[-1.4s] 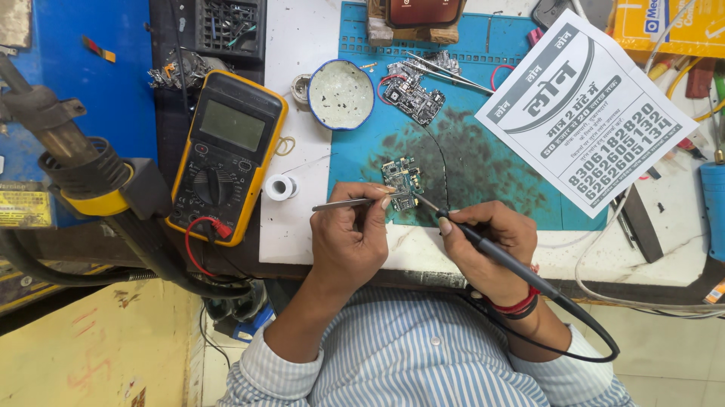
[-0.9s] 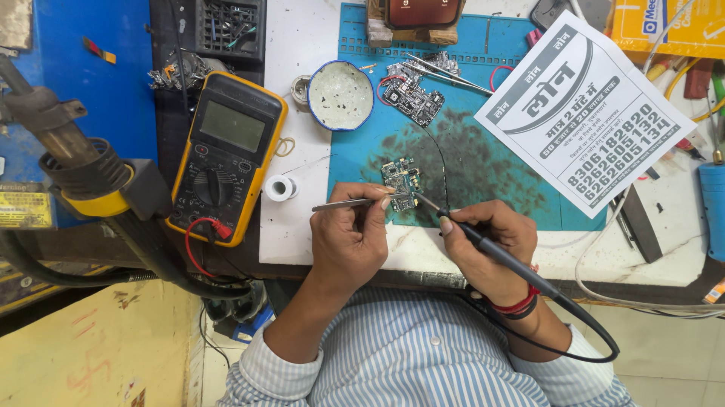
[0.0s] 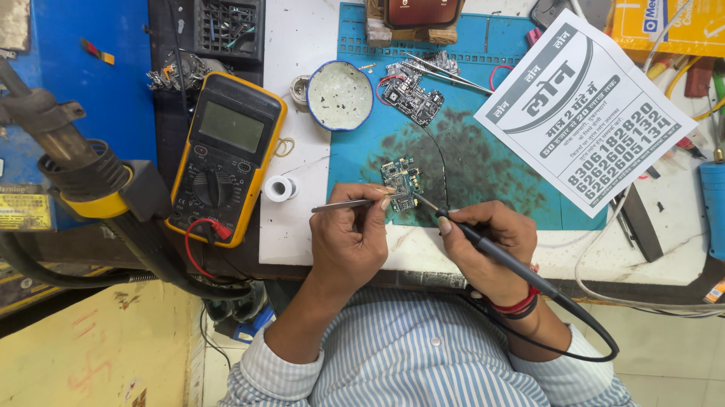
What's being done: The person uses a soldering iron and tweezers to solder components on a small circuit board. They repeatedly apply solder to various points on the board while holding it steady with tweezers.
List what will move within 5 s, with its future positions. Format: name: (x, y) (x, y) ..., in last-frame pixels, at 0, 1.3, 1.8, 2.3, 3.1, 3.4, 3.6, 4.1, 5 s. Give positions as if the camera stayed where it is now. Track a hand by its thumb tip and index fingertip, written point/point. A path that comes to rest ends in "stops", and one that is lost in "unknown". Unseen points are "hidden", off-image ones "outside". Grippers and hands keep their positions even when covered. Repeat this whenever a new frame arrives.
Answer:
black soldering iron: (498, 254) (552, 241) (547, 240) (547, 240) (500, 255) stops
right hand: (447, 221)/(456, 215) (504, 201)/(515, 198) (499, 199)/(509, 197) (500, 199)/(510, 196) (450, 222)/(461, 219) stops

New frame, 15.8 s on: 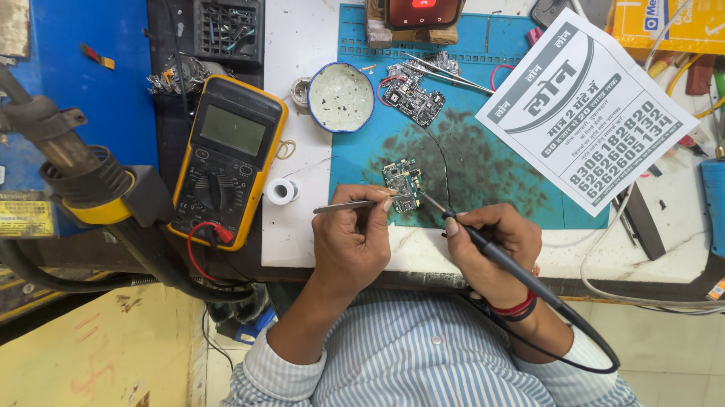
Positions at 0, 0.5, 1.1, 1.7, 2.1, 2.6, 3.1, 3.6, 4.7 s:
black soldering iron: (502, 259) (511, 247) (523, 240) (502, 255) stops
right hand: (453, 223)/(465, 219) (469, 211)/(477, 206) (481, 201)/(490, 199) (450, 221)/(462, 218) stops

